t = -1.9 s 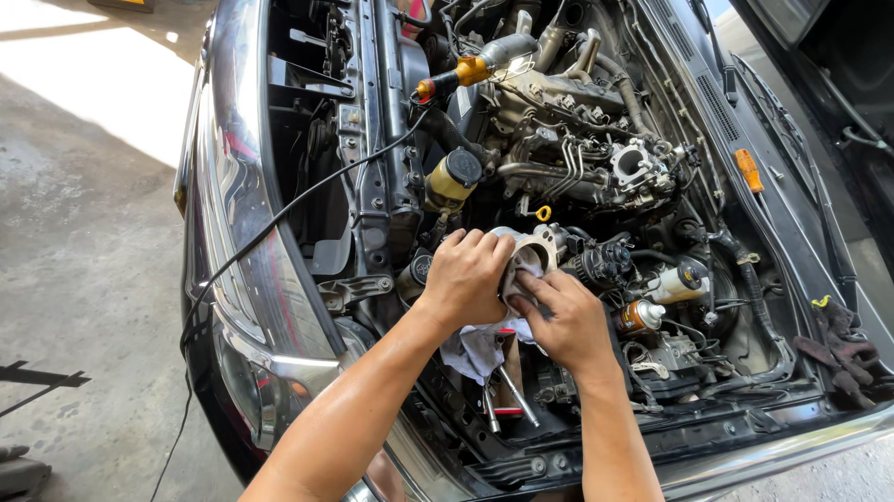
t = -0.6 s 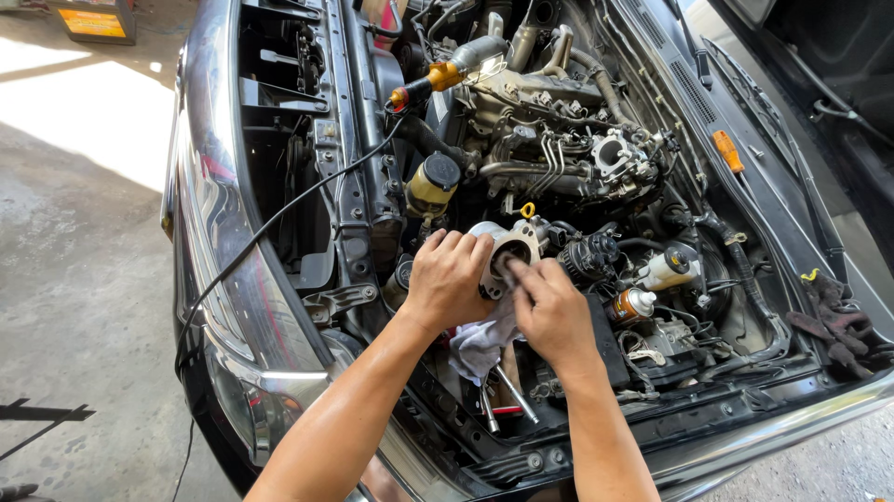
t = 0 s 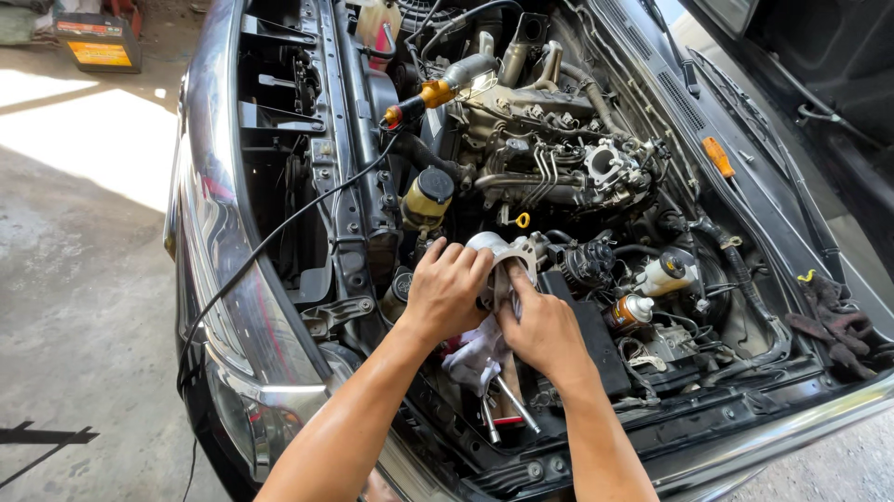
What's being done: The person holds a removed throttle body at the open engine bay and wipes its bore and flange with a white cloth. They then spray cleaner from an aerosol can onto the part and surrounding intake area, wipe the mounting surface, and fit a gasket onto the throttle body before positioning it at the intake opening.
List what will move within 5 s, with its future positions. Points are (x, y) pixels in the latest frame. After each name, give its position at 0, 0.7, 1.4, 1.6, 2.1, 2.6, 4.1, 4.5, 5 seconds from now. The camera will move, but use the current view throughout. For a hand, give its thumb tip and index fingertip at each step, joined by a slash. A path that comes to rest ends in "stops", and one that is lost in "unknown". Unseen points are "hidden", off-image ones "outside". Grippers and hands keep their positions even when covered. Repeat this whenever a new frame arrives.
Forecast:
silver metal throttle body: (503, 264) (517, 265) (498, 267) (492, 268) (502, 279) (538, 282) (549, 231) (546, 242) (537, 233)
stained white wiping cloth: (478, 350) (488, 352) (477, 352) (477, 351) (491, 358) (519, 352) (573, 304) (546, 313) (524, 336)
left hand: (481, 300)/(485, 257) (488, 297)/(498, 257) (475, 298)/(482, 258) (466, 299)/(474, 256) (481, 310)/(487, 270) (513, 311)/(524, 272) (567, 272)/(523, 228) (539, 266)/(514, 233) (500, 250)/(502, 233)
right hand: (506, 304)/(513, 264) (517, 304)/(522, 274) (515, 305)/(517, 267) (516, 315)/(514, 269) (528, 316)/(523, 275) (551, 314)/(548, 283) (588, 314)/(586, 296) (546, 299)/(563, 279) (519, 282)/(526, 264)

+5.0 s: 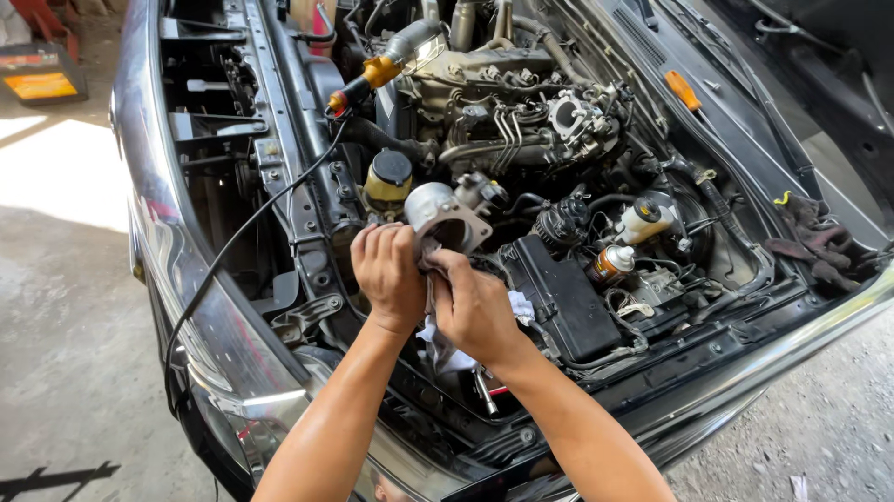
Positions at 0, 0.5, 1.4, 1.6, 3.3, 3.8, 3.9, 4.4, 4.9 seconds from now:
silver metal throttle body: (448, 219) (376, 234) (402, 263) (410, 257) hidden hidden hidden (439, 227) (434, 218)
stained white wiping cloth: (444, 328) (481, 318) (482, 292) (488, 318) hidden hidden hidden (481, 257) (497, 216)
left hand: (415, 242)/(410, 226) (334, 256)/(380, 219) (357, 287)/(403, 233) (370, 284)/(411, 234) unknown
right hand: (433, 274)/(436, 255) (505, 270)/(515, 247) (510, 267)/(512, 263) (505, 277)/(502, 270) unknown

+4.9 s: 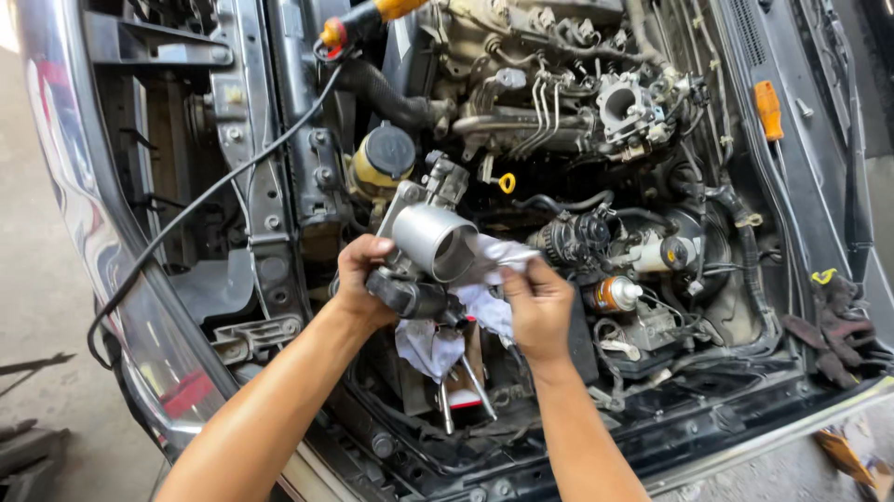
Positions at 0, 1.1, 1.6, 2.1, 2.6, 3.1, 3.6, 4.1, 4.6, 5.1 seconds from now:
silver metal throttle body: (426, 240) (451, 268) (450, 258) (449, 263) (445, 258) (447, 262) (445, 263) (451, 272) (451, 266) (447, 261)
stained white wiping cloth: (500, 257) (478, 318) (499, 265) (497, 269) (487, 276) (503, 270) (498, 270) (490, 285) (487, 276) (488, 278)
left hand: (383, 241)/(427, 238) (450, 316)/(422, 254) (444, 299)/(410, 244) (442, 298)/(410, 253) (441, 299)/(406, 253) (445, 305)/(408, 253) (448, 303)/(428, 260) (454, 316)/(420, 264) (447, 308)/(411, 254) (445, 297)/(408, 253)
right hand: (504, 267)/(498, 257) (497, 285)/(481, 267) (500, 286)/(500, 264) (479, 285)/(490, 265) (476, 286)/(485, 257) (487, 285)/(498, 270) (510, 278)/(506, 261) (481, 290)/(493, 286) (487, 287)/(484, 260) (487, 276)/(492, 259)

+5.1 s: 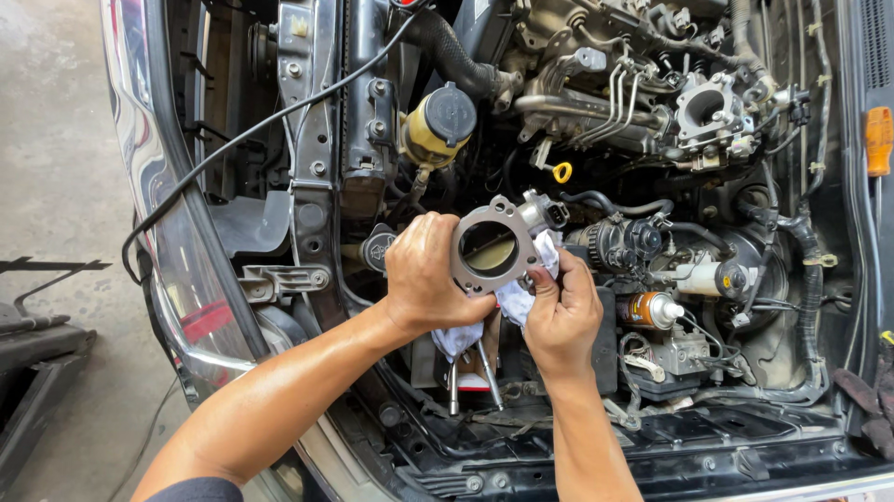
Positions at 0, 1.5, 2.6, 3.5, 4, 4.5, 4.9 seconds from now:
silver metal throttle body: (499, 241) (514, 246) (516, 245) (472, 212) (475, 222) (456, 242) (464, 248)
stained white wiping cloth: (538, 268) (491, 285) (525, 274) (527, 310) (560, 282) (567, 288) (562, 280)
left hand: (488, 280)/(459, 225) (495, 285)/(477, 245) (499, 278)/(489, 260) (475, 266)/(441, 208) (448, 268)/(461, 210) (402, 237)/(485, 251) (420, 250)/(479, 226)
right hand: (537, 265)/(546, 248) (484, 294)/(466, 282) (543, 277)/(533, 267) (585, 309)/(555, 276) (612, 284)/(584, 247) (604, 296)/(581, 255) (540, 305)/(543, 280)

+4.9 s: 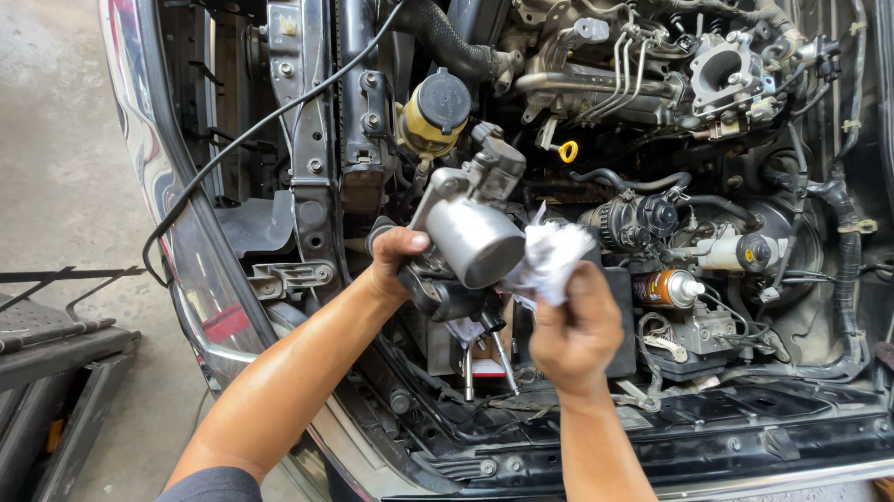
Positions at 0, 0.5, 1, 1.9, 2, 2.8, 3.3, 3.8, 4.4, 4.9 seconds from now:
silver metal throttle body: (465, 233) (490, 243) (484, 239) (454, 226) (456, 226) (503, 230) (499, 224) (496, 224) (496, 223) (469, 201)
stained white wiping cloth: (552, 259) (537, 268) (524, 273) (520, 291) (524, 288) (476, 318) stops
left hand: (420, 238)/(481, 210) (452, 250)/(497, 232) (444, 244)/(489, 228) (403, 226)/(471, 225) (404, 228)/(471, 222) (487, 262)/(470, 213) (488, 260)/(462, 209) (490, 251)/(461, 207) (484, 253)/(461, 208) (469, 240)/(435, 193)
right hand: (544, 286)/(546, 261) (517, 293)/(512, 284) (527, 292)/(522, 262) (517, 319)/(516, 301) (522, 314)/(524, 305) (536, 275)/(541, 276) (506, 283)/(502, 262) (489, 292)/(487, 255) (469, 300)/(473, 251) (713, 310)/(720, 305)

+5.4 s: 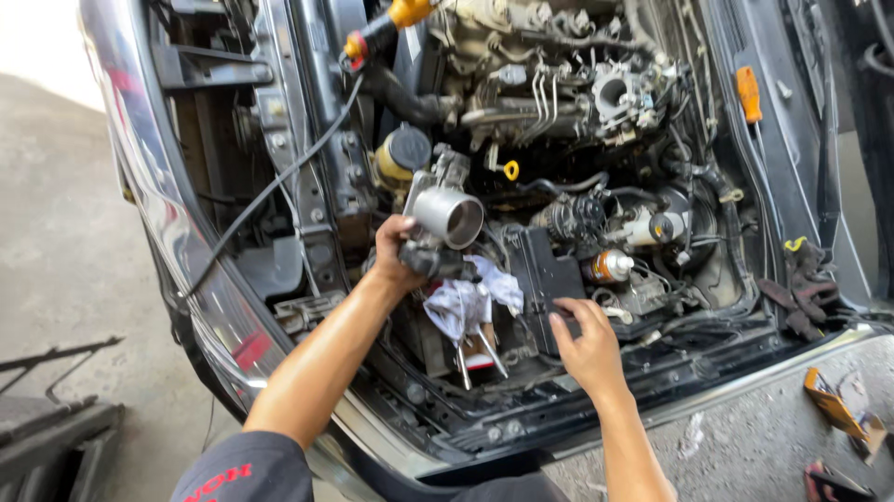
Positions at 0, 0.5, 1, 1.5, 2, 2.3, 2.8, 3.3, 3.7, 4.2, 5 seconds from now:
silver metal throttle body: (443, 215) (421, 225) (455, 267) (469, 285) (473, 281) (469, 276) (467, 276) (471, 277) (475, 274) (459, 240) (459, 241)
left hand: (409, 218)/(423, 230) (385, 222)/(450, 216) (424, 257)/(480, 269) (442, 271)/(497, 296) (453, 264)/(497, 283) (451, 258)/(494, 281) (450, 258)/(493, 280) (455, 260)/(497, 285) (451, 262)/(477, 272) (463, 276)/(434, 229) (461, 274)/(441, 234)
right hand: (554, 316)/(559, 301) (470, 236)/(453, 249) (491, 288)/(485, 290) (495, 300)/(488, 301) (491, 266)/(509, 245) (494, 237)/(495, 240) (500, 250)/(501, 237) (504, 249)/(501, 242) (508, 262)/(505, 240) (515, 305)/(515, 294) (543, 352)/(549, 340)

